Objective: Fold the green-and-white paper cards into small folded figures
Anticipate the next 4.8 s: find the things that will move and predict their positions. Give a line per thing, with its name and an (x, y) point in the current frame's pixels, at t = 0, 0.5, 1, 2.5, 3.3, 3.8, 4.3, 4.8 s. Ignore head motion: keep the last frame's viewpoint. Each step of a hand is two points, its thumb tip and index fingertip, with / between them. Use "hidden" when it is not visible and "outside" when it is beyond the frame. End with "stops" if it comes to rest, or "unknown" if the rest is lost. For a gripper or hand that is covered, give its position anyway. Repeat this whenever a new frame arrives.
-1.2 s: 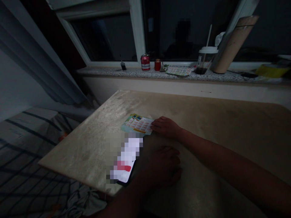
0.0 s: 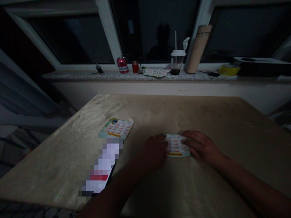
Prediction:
green-and-white paper card: (174, 145) (173, 147) (172, 152) stops
left hand: (165, 151)/(167, 146) (171, 159)/(172, 152) (160, 149)/(164, 146) stops
right hand: (188, 145)/(183, 144) (175, 144)/(171, 139) (176, 149)/(171, 147) (170, 152)/(166, 149) stops

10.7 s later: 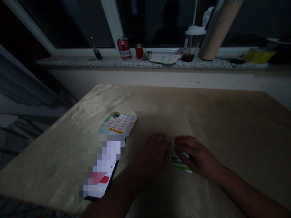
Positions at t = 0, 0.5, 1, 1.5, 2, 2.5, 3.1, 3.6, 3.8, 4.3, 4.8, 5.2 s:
left hand: (168, 152)/(171, 146) (167, 151)/(170, 146) (168, 151)/(171, 145) (167, 151)/(171, 146) (167, 151)/(171, 146) (167, 151)/(171, 146) (168, 151)/(171, 145) (168, 151)/(171, 146) (168, 151)/(171, 146) (171, 151)/(173, 148) (173, 152)/(175, 151) (172, 153)/(175, 150)
right hand: (179, 154)/(173, 151) (178, 154)/(174, 152) (178, 154)/(173, 151) (178, 154)/(173, 152) (178, 154)/(173, 151) (178, 154)/(173, 151) (178, 155)/(173, 151) (178, 155)/(173, 151) (178, 154)/(173, 151) (178, 154)/(173, 152) (179, 154)/(174, 151) (184, 150)/(187, 166)

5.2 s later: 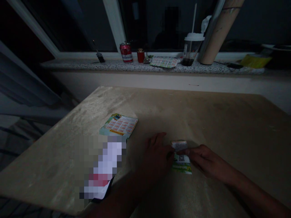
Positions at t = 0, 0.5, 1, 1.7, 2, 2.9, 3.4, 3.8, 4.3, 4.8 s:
right hand: (184, 152)/(186, 168) (186, 154)/(187, 168) (195, 156)/(192, 166) (195, 157)/(200, 170) (189, 152)/(195, 158) (185, 153)/(194, 154) (185, 155)/(194, 155) (186, 153)/(195, 153) (185, 151)/(195, 156) (190, 158)/(198, 156)

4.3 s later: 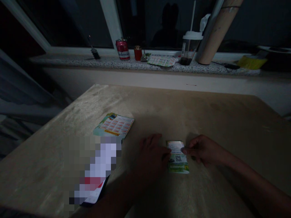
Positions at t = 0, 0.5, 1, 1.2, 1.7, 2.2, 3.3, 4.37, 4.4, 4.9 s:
left hand: (169, 155)/(171, 153) (169, 155)/(171, 152) (168, 155)/(170, 152) (168, 155)/(170, 152) (168, 155)/(170, 152) (168, 155)/(170, 152) (180, 169)/(183, 163) (181, 172)/(183, 164) stops
right hand: (182, 152)/(192, 157) (186, 159)/(195, 157) (183, 156)/(184, 160) (185, 157)/(184, 159) (188, 166)/(184, 156) (192, 172)/(183, 155) (185, 158)/(189, 154) (183, 150)/(190, 148) (183, 149)/(190, 148) (186, 136)/(192, 144)

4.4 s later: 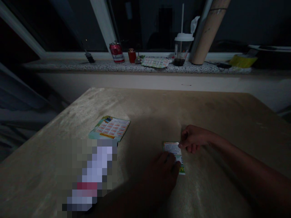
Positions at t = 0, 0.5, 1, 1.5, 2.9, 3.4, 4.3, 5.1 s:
green-and-white paper card: (174, 157) (173, 158) (174, 157) (174, 157) (174, 152) (175, 152) (174, 146) (179, 162)
left hand: (177, 173)/(179, 164) (176, 172)/(179, 165) (172, 170)/(177, 164) (170, 168)/(177, 164) (166, 147)/(164, 147) (168, 150)/(166, 150) (165, 152)/(160, 137) (177, 166)/(178, 165)
right hand: (179, 149)/(186, 148) (181, 136)/(188, 144) (185, 152)/(179, 145) (182, 151)/(179, 142) (189, 156)/(184, 154) (192, 158)/(185, 156) (190, 152)/(188, 151) (184, 166)/(181, 166)

